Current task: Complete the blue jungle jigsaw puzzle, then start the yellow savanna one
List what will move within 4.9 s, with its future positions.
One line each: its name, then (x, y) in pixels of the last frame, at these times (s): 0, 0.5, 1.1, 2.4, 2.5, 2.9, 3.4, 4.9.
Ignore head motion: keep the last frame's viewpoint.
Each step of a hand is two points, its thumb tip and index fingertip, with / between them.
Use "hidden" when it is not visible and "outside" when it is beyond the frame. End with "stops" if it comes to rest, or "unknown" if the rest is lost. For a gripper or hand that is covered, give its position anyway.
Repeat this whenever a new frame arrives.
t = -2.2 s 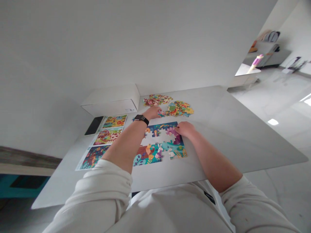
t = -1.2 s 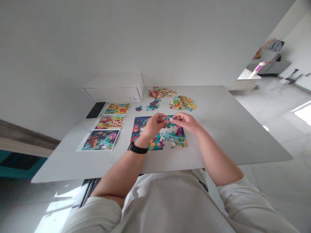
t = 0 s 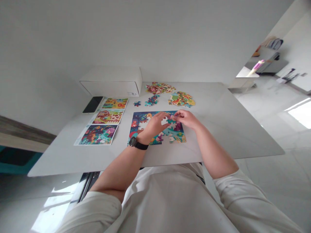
pink and purple puzzle piece: (169, 117) (174, 122) (173, 122) (172, 122) (172, 123) (172, 121) (169, 121) (170, 122)
left hand: (169, 125)/(170, 119) (170, 128)/(173, 126) (170, 128)/(174, 127) (169, 128)/(172, 127) (169, 128)/(172, 128) (169, 129)/(173, 128) (164, 121)/(167, 121) (144, 104)/(142, 103)
right hand: (172, 117)/(174, 117) (179, 117)/(178, 118) (177, 120)/(176, 120) (174, 126)/(173, 124) stops

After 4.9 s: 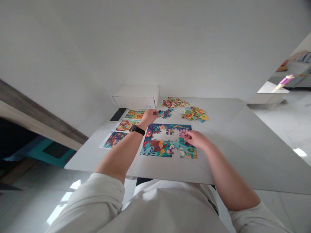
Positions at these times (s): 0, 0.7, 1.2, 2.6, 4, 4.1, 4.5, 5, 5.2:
teal puzzle piece: (159, 113) (177, 126) (179, 127) (176, 135) (178, 138) (178, 138) (178, 139) (177, 139) (175, 138)
left hand: (160, 116)/(158, 116) (178, 131)/(172, 131) (173, 126)/(171, 131) (172, 134)/(175, 131) (176, 144)/(179, 143) stops
right hand: (184, 140)/(184, 139) (178, 131)/(179, 134) (181, 129)/(184, 133) (180, 136)/(180, 135) (182, 137)/(179, 136) (181, 138)/(179, 137) (180, 141)/(178, 138) stops

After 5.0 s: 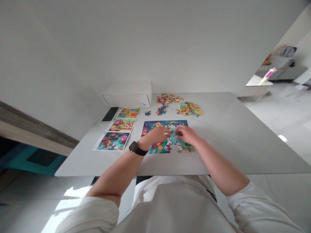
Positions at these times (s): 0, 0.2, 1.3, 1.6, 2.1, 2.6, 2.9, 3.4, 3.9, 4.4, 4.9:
dark blue and orange puzzle piece: hidden hidden hidden hidden hidden hidden hidden (149, 107) (128, 110) (107, 118) (127, 106)
orange and purple puzzle piece: hidden hidden hidden hidden (155, 113) (155, 113) (155, 111) (145, 112) stops

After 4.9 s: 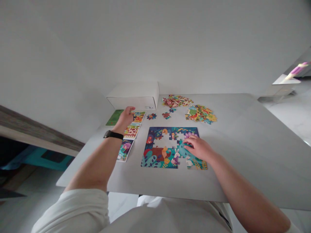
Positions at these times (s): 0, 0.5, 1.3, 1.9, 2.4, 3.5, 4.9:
dark blue and orange puzzle piece: (132, 109) (168, 125) (176, 133) (177, 135) (179, 136) (162, 124) (162, 131)
left hand: (132, 117)/(135, 109) (173, 128)/(174, 124) (180, 133)/(177, 136) (181, 137)/(177, 140) (183, 137)/(178, 138) (163, 120)/(162, 133) (161, 129)/(161, 131)
right hand: (185, 146)/(183, 144) (183, 139)/(181, 140) (186, 135)/(187, 137) (188, 134)/(186, 133) (187, 135)/(187, 134) (188, 135)/(190, 135) (168, 135)/(165, 131)

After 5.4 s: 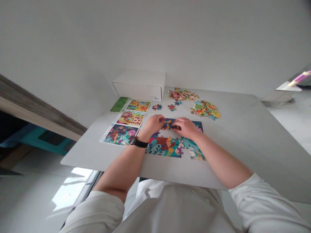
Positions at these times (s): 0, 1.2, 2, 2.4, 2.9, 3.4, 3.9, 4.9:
left hand: (164, 122)/(165, 121) (166, 130)/(168, 125) (168, 121)/(170, 120) (165, 120)/(168, 118) (164, 123)/(165, 120) (166, 128)/(166, 122) (168, 127)/(169, 123) (171, 130)/(174, 128)
right hand: (173, 129)/(171, 127) (172, 130)/(170, 126) (175, 125)/(171, 120) (174, 128)/(171, 125) (173, 130)/(170, 128) (173, 130)/(170, 129) (183, 120)/(178, 119) (178, 129)/(176, 126)

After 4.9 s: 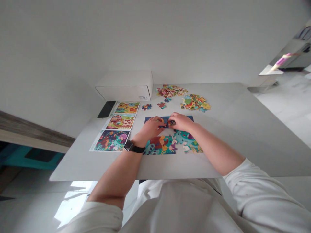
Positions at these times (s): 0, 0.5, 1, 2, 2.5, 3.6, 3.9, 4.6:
orange and purple puzzle piece: (145, 107) (145, 107) (145, 107) (145, 107) (145, 106) (161, 119) (164, 123) (141, 112)
left hand: (163, 128)/(166, 126) (163, 126)/(165, 125) (156, 119)/(151, 123) (141, 104)/(142, 104) (147, 109)/(146, 105) (163, 119)/(159, 120) (166, 124)/(161, 124) (142, 109)/(143, 114)
right hand: (170, 127)/(168, 123) (170, 128)/(168, 124) (179, 118)/(182, 117) (183, 122)/(182, 122) (183, 121)/(179, 121) (178, 119)/(176, 115) (171, 126)/(169, 122) (172, 127)/(169, 124)

